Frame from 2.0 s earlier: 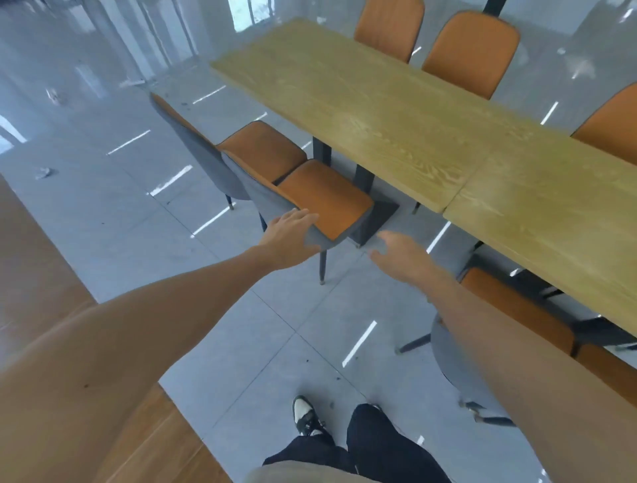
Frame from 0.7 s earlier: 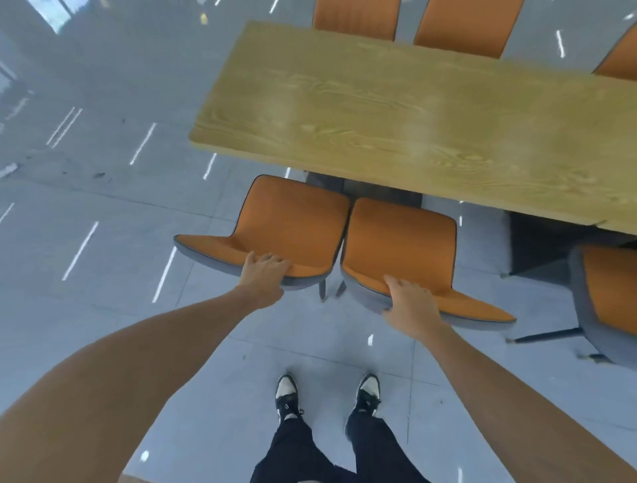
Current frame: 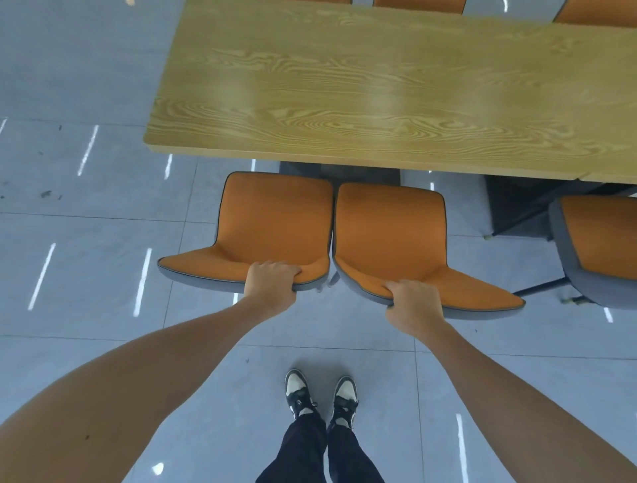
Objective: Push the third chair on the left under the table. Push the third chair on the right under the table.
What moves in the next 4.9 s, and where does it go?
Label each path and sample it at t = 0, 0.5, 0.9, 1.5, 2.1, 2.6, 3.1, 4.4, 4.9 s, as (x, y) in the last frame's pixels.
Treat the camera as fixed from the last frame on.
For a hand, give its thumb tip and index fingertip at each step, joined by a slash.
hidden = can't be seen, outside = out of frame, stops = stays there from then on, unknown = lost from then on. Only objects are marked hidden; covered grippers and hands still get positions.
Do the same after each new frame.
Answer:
orange chair with gray back: (264, 234) (267, 233) (268, 235) (267, 236) (264, 237) (316, 72) stops
orange chair with gray back: (403, 249) (407, 250) (405, 250) (404, 251) (405, 248) (387, 211) stops
left hand: (281, 285)/(295, 282) (285, 283)/(298, 276) (294, 285)/(301, 278) (293, 287)/(302, 278) (311, 292)/(294, 293) (178, 222)/(181, 204) (28, 85)/(31, 78) outside outside
right hand: (401, 305)/(386, 296) (406, 304)/(391, 295) (401, 299)/(388, 291) (399, 299)/(389, 293) (367, 287)/(386, 296) (235, 212)/(257, 222) (66, 71)/(92, 64) unknown

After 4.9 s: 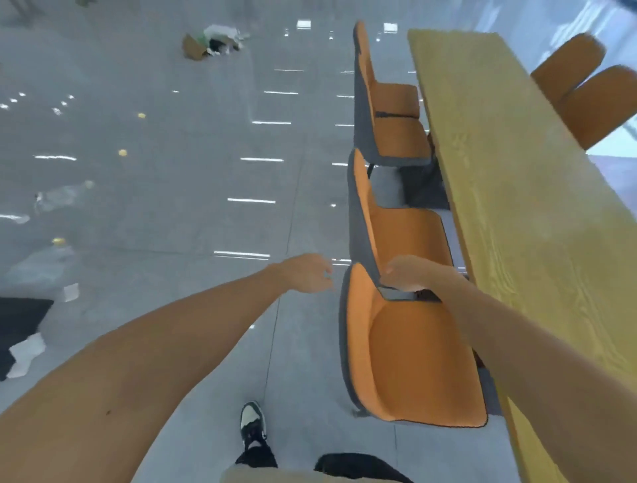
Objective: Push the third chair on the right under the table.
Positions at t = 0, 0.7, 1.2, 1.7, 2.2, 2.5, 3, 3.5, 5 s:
orange chair with gray back: (408, 354) (408, 354) (408, 354) (397, 312) (388, 294) (388, 284) (389, 273) (390, 257) (390, 257)
left hand: (331, 280)/(329, 271) (369, 198)/(386, 184) (366, 212)/(386, 208) (354, 203)/(365, 211) (353, 198)/(360, 210) (351, 198)/(357, 208) (354, 203)/(368, 214) (372, 203)/(358, 197) (359, 29)/(367, 30)
right hand: (387, 279)/(395, 290) (411, 229)/(429, 230) (373, 246)/(398, 270) (349, 272)/(354, 273) (343, 258)/(346, 258) (333, 262)/(341, 255) (346, 249)/(347, 254) (360, 248)/(348, 251) (368, 41)/(378, 47)

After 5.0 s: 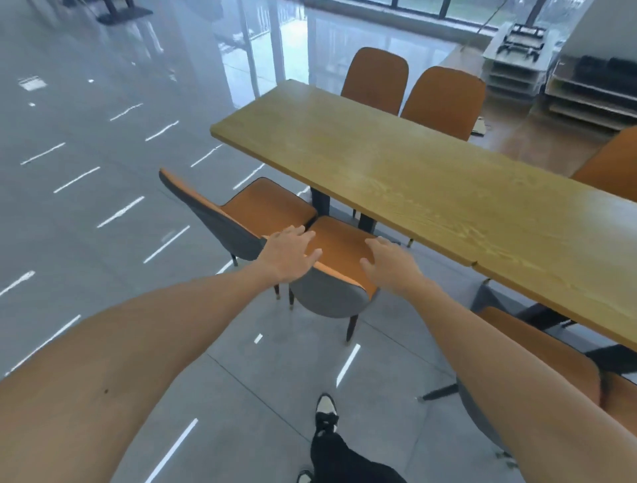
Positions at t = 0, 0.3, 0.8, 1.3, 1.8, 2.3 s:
orange chair with gray back: (244, 214) (244, 214) (226, 182) stops
left hand: (321, 248)/(313, 230) (267, 226)/(261, 198) (217, 223)/(230, 212) (210, 215)/(216, 215) (214, 221)/(220, 223) (213, 221)/(217, 219)
right hand: (364, 258)/(369, 247) (304, 222)/(316, 206) (276, 256)/(283, 250) (282, 256)/(284, 250) (264, 253)/(266, 250) (264, 256)/(265, 251)

